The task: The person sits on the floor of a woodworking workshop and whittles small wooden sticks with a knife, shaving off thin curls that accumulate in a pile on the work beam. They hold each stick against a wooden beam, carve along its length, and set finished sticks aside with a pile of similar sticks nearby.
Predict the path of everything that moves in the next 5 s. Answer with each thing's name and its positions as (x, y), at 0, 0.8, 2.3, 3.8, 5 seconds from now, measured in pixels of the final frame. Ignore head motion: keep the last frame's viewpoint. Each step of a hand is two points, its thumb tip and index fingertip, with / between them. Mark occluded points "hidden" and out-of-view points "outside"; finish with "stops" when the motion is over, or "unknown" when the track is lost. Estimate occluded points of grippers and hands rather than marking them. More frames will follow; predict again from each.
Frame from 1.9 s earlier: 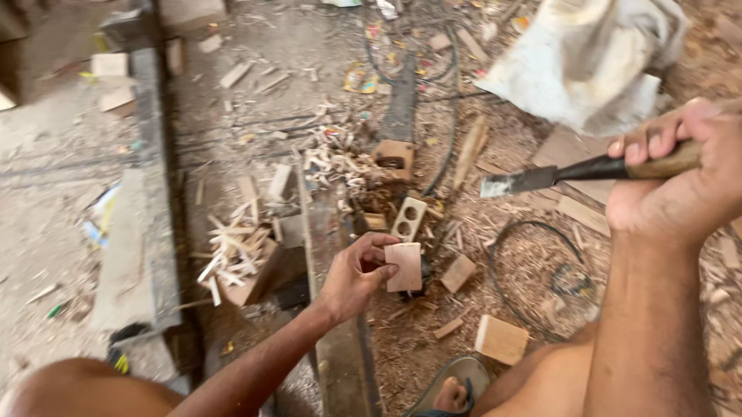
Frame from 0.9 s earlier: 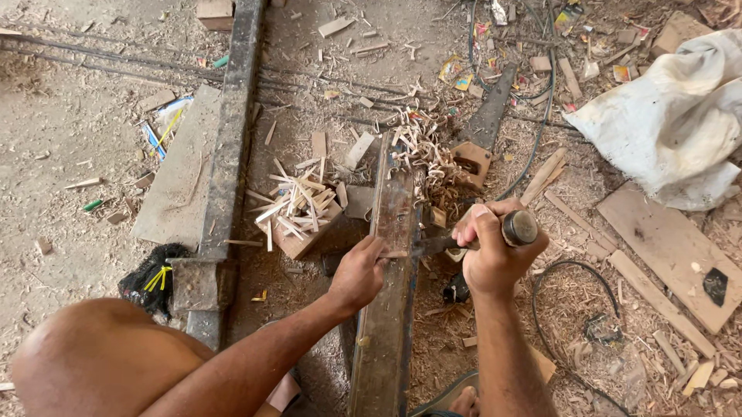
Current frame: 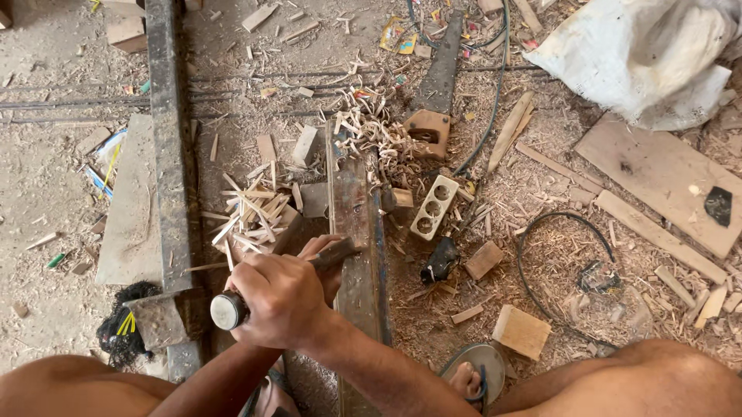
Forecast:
chisel with wooden handle: (284, 278) (383, 213) (375, 232) (355, 228) (357, 235)
left hand: (343, 270)/(342, 239) (349, 251)/(347, 246) (347, 260)/(351, 250) (354, 255)/(351, 253) (355, 256)/(357, 254)
right hand: (237, 308)/(243, 287) (384, 176)/(382, 196) (372, 202)/(373, 216) (339, 199)/(343, 215) (345, 196)/(343, 207)

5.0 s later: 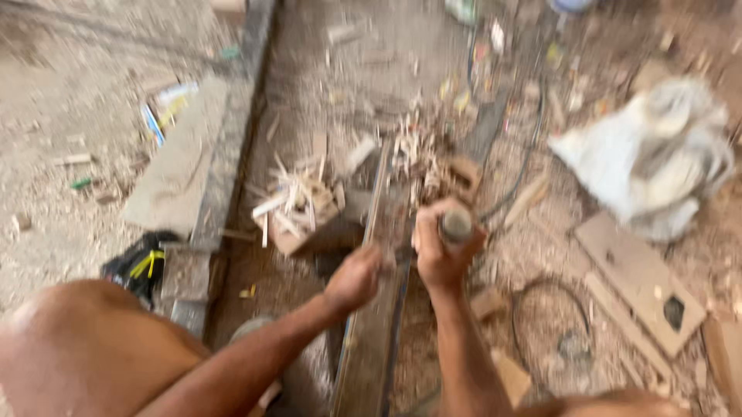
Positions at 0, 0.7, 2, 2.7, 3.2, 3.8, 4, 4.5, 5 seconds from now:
chisel with wooden handle: (435, 237) (449, 236) (413, 233) (427, 238) (440, 244) (444, 240) (434, 242) (416, 239) (335, 243)
right hand: (435, 202)/(430, 211) (457, 211)/(450, 220) (408, 205)/(406, 220) (425, 214)/(420, 224) (422, 212)/(416, 225) (452, 216)/(445, 228) (437, 214)/(433, 228) (410, 215)/(406, 225) (321, 226)/(331, 235)

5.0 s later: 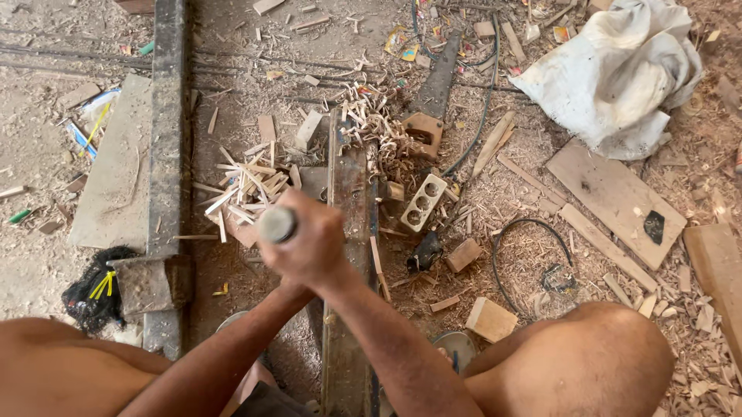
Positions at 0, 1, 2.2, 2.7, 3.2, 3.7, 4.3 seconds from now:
chisel with wooden handle: (284, 229) (390, 208) (375, 212) (382, 209) (375, 209) (373, 212) (377, 220)
left hand: (342, 245)/(338, 239) (351, 242)/(352, 239) (340, 241)/(343, 236) (351, 245)/(351, 238) (351, 245)/(350, 239) (347, 250)/(349, 246) (350, 255)/(357, 245)
right hand: (264, 214)/(278, 222) (369, 180)/(365, 194) (370, 181)/(369, 196) (380, 177)/(379, 191) (372, 178)/(373, 196) (357, 184)/(355, 200) (360, 198)/(357, 212)

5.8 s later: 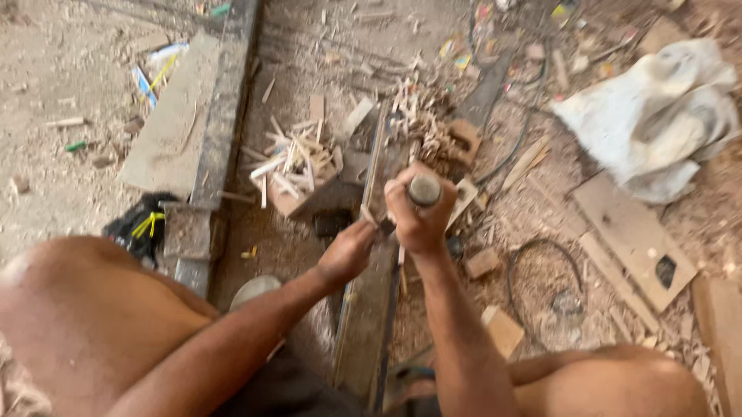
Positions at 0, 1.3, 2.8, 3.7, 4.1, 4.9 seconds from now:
chisel with wooden handle: (406, 208) (453, 226) (444, 214) (408, 225) (409, 223) (418, 222)
thin wooden stick: (368, 214) (356, 215) (401, 156) (403, 162) (404, 159) (411, 158)
left hand: (373, 237)/(382, 232) (355, 209)/(348, 207) (403, 165)/(403, 163) (395, 180)/(392, 182) (393, 175)/(391, 177) (403, 179)/(401, 179)
right hand: (397, 180)/(397, 193) (483, 195)/(486, 199) (448, 236)/(451, 216) (408, 252)/(419, 238) (409, 245)/(420, 230) (418, 245)/(427, 231)

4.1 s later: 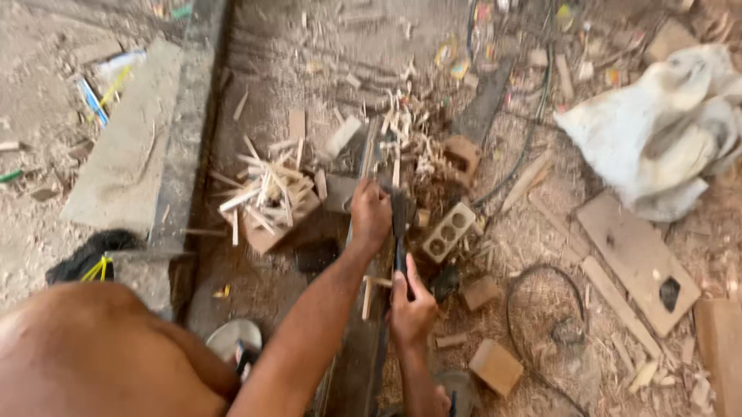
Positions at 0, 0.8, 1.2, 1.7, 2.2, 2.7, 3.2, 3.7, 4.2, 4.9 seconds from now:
chisel with wooden handle: (400, 249) (410, 247) (410, 234) (406, 240) (407, 226) (416, 228) (403, 235) (407, 228) (403, 231) (404, 238)
left hand: (383, 193)/(380, 196) (393, 198)/(391, 199) (393, 188)/(393, 189) (390, 178)/(384, 182) (388, 178)/(389, 181) (398, 185)/(390, 170) (390, 194)/(388, 190) stops
right hand: (399, 275)/(412, 256) (410, 274)/(420, 256) (410, 265)/(419, 247) (410, 264)/(420, 249) (406, 249)/(416, 233) (418, 256)/(425, 240) (404, 262)/(414, 242) (409, 253)/(418, 235) (404, 257)/(413, 238) (406, 257)/(416, 241)

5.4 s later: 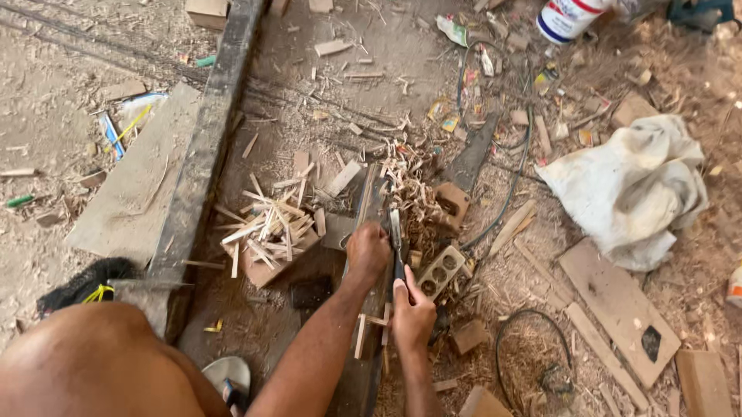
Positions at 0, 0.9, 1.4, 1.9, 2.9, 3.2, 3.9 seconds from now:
chisel with wooden handle: (400, 264) (406, 268) (392, 288) (394, 278) (396, 275) (398, 263) (395, 266)
right hand: (400, 288)/(407, 274) (404, 295)/(414, 276) (393, 312)/(403, 292) (393, 307)/(401, 288) (398, 293)/(405, 275) stops

